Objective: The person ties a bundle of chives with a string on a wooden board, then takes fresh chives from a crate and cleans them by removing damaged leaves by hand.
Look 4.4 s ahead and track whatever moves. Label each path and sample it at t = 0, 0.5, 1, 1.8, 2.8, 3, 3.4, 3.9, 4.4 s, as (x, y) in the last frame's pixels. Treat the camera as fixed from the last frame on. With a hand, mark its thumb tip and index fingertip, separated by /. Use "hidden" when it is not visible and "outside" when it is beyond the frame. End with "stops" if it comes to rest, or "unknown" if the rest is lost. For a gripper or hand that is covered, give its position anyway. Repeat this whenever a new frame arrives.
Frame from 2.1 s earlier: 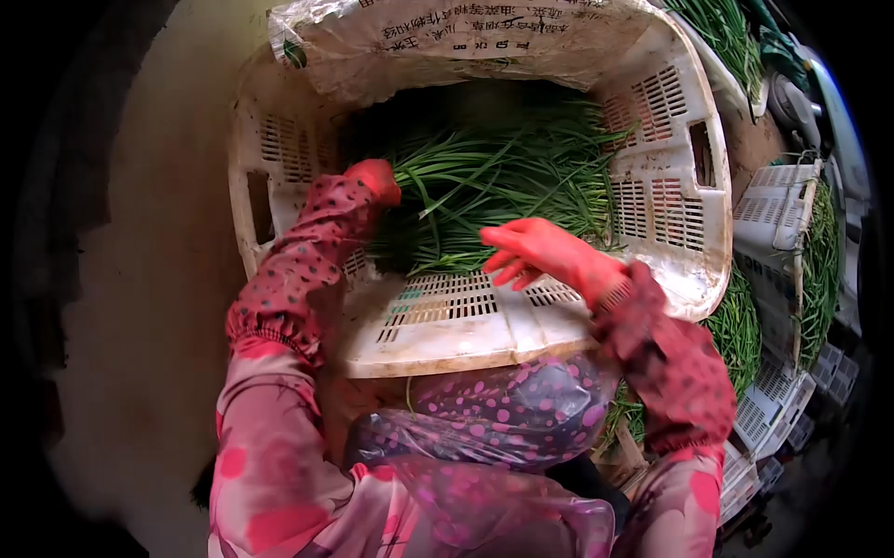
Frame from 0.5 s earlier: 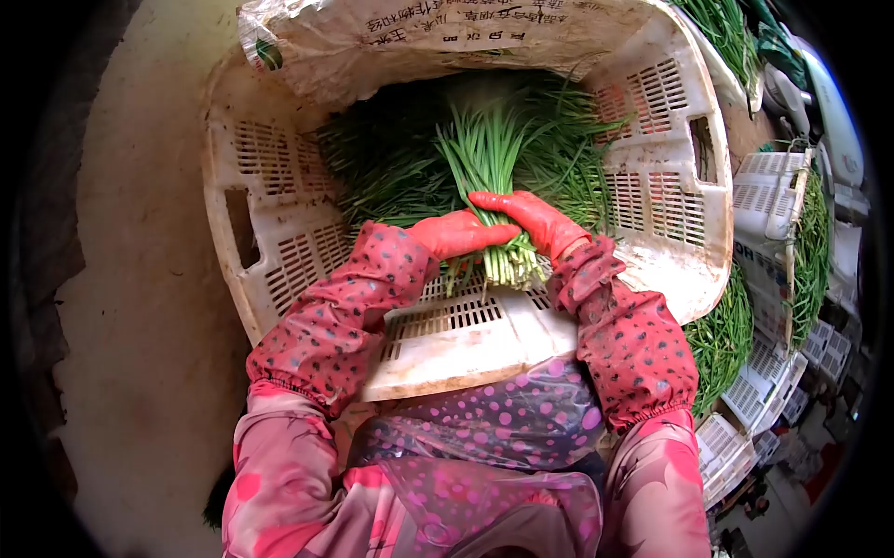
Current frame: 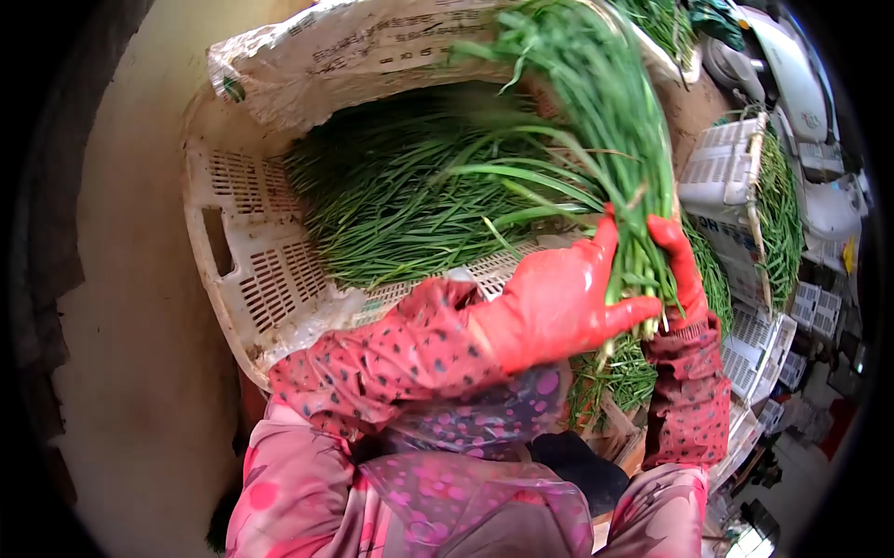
bunch of green chives: (622, 160) (686, 412) (702, 447) (661, 391) (629, 460) (626, 459) (575, 434) (532, 425) (510, 426)
left hand: (647, 307)/(602, 228) (655, 456)/(653, 433) (652, 474)/(676, 440) (620, 424)/(637, 403) (632, 454)/(623, 466) (612, 473)/(605, 474) (519, 491)/(531, 466) (477, 486)/(491, 456) (440, 491)/(472, 447)
right hand: (661, 219)/(615, 196) (656, 472)/(647, 433) (676, 482)/(691, 457) (649, 398)/(650, 395) (582, 486)/(613, 470) (613, 486)/(632, 472) (621, 407)/(618, 397) (587, 422)/(582, 417) (618, 440)/(622, 433)

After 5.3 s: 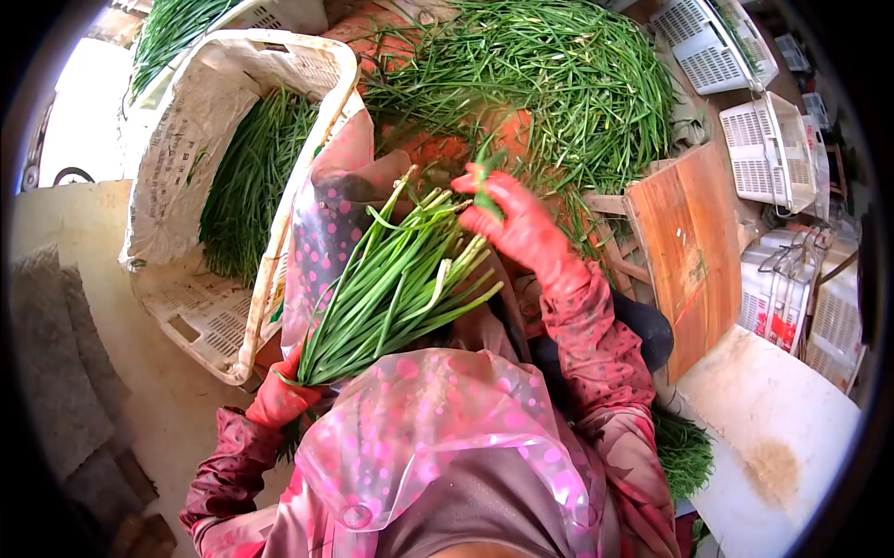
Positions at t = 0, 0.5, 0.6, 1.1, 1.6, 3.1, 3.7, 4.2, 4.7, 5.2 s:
bunch of green chives: (374, 300) (376, 304) (378, 310) (383, 292) (374, 275) (351, 262) (343, 275) (361, 266) (359, 273) (374, 249)
left hand: (324, 387)/(321, 335) (322, 381)/(324, 333) (321, 379)/(324, 331) (314, 376)/(317, 340) (296, 337)/(300, 327) (288, 342)/(289, 333) (311, 353)/(305, 333) (310, 352)/(309, 318) (300, 354)/(302, 332) (297, 275)/(303, 257)
right hand: (460, 221)/(468, 189) (510, 191)/(516, 192) (462, 204)/(478, 191) (477, 215)/(462, 213) (553, 203)/(532, 211) (433, 162)/(429, 167) (440, 203)/(422, 223) (372, 148)/(356, 126) (444, 185)/(434, 176) (467, 325)/(449, 324)

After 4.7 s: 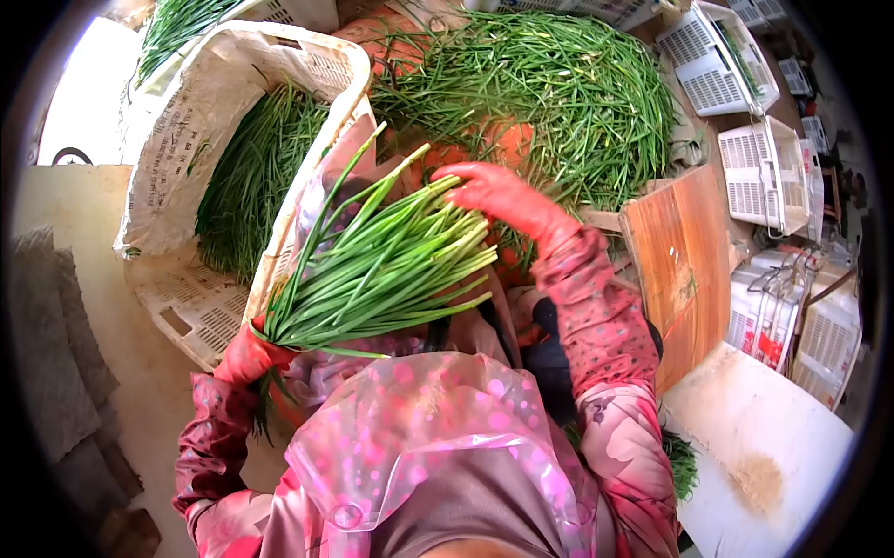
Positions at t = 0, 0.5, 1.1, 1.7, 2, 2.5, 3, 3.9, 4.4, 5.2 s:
bunch of green chives: (360, 276) (382, 254) (418, 288) (493, 256) (463, 270) (443, 311) (443, 321) (437, 318) (436, 325) (404, 315)
left hand: (298, 354)/(301, 332) (305, 275)/(312, 257) (336, 361)/(335, 310) (487, 276)/(486, 263) (462, 294)/(459, 276) (423, 338)/(433, 310) (410, 344)/(430, 326) (421, 334)/(427, 311) (421, 338)/(425, 321) (375, 325)/(392, 306)
right hand: (452, 195)/(442, 185) (467, 332)/(448, 331) (473, 197)/(439, 183) (578, 193)/(562, 196) (480, 277)/(501, 272) (534, 221)/(546, 220) (473, 217)/(462, 217) (460, 248)/(482, 238) (442, 265)/(434, 248) (442, 246)/(441, 219)

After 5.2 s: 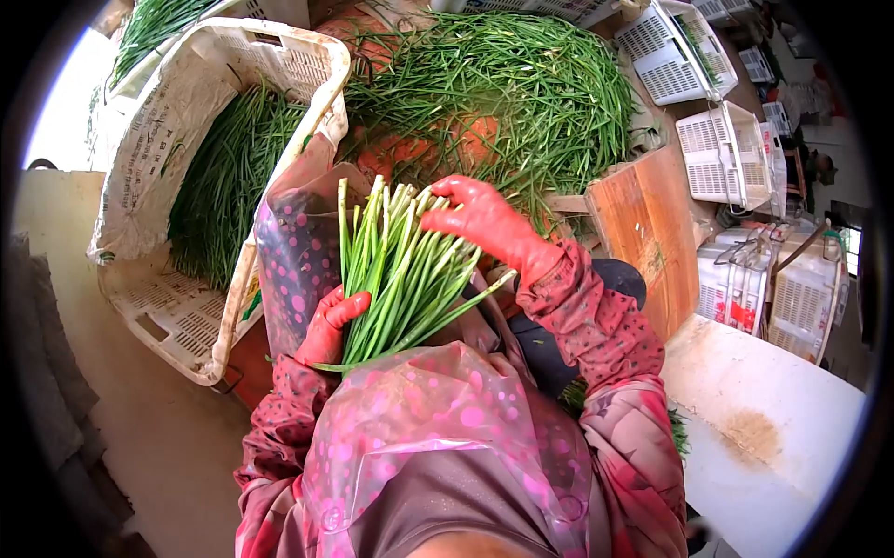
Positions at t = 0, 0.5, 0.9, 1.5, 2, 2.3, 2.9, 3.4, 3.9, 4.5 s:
bunch of green chives: (394, 290) (398, 286) (399, 287) (398, 281) (399, 288) (401, 286) (403, 287) (409, 291) (408, 285) (418, 286)
left hand: (366, 300)/(380, 283) (370, 298)/(382, 279) (374, 299)/(385, 280) (365, 288)/(387, 276) (369, 288)/(392, 288) (363, 291)/(386, 290) (365, 291)/(386, 290) (373, 290)/(393, 292) (372, 295)/(392, 286) (406, 297)/(412, 269)
right hand: (428, 220)/(424, 196) (423, 221)/(436, 196) (427, 209)/(428, 197) (437, 180)/(435, 163) (447, 280)/(453, 287) (575, 176)/(576, 170) (551, 151)/(546, 147) (482, 261)/(478, 257) (521, 266)/(512, 244) (446, 209)/(435, 194)

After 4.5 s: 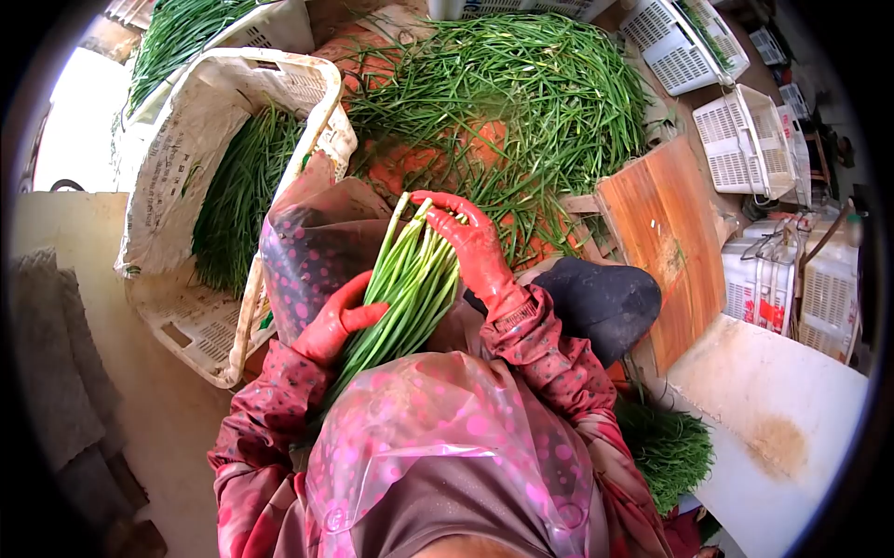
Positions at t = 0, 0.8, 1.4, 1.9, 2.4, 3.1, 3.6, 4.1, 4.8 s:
bunch of green chives: (402, 293) (430, 297) (390, 293) (390, 290) (395, 304) (511, 131) (376, 204) (498, 204) (432, 252)
left hand: (386, 304)/(400, 276) (430, 304)/(437, 277) (377, 281)/(389, 260) (380, 279)/(388, 261) (396, 270)/(415, 265) (280, 126)/(287, 114) (392, 162)/(480, 201) (487, 261)/(526, 285) (337, 368)/(352, 346)
right hand: (428, 216)/(418, 203) (439, 243)/(430, 221) (489, 281)/(485, 266) (481, 244)/(460, 250) (419, 205)/(413, 178) outside (414, 234)/(420, 225) (472, 334)/(460, 317) (535, 241)/(504, 236)

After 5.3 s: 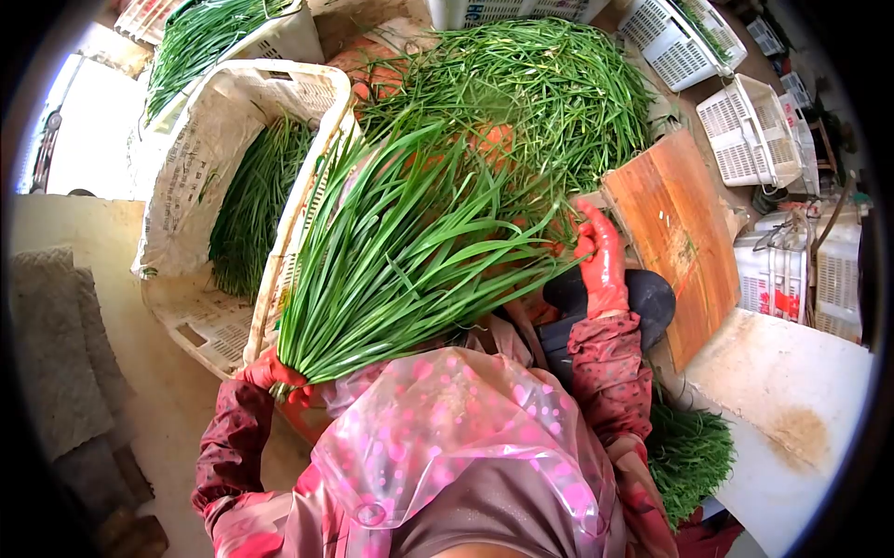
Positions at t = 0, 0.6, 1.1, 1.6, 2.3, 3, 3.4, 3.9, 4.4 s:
bunch of green chives: (398, 265) (370, 272) (385, 271) (393, 266) (400, 255) (411, 231) (363, 248) (350, 255) (320, 253)
left hand: (300, 388)/(312, 382) (307, 384)/(316, 371) (322, 378)/(326, 376) (325, 379)/(333, 368) (338, 365)/(341, 348) (290, 313)/(289, 259) (289, 343)/(257, 300) (268, 353)/(253, 312) (202, 315)/(204, 272)
right hand: (596, 213)/(586, 203) (396, 228)/(398, 206) (441, 188)/(440, 199) (414, 253)/(418, 247) (542, 210)/(523, 214) (623, 246)/(613, 230) (605, 236)/(594, 229) (525, 258)/(519, 255) (483, 169)/(474, 158)

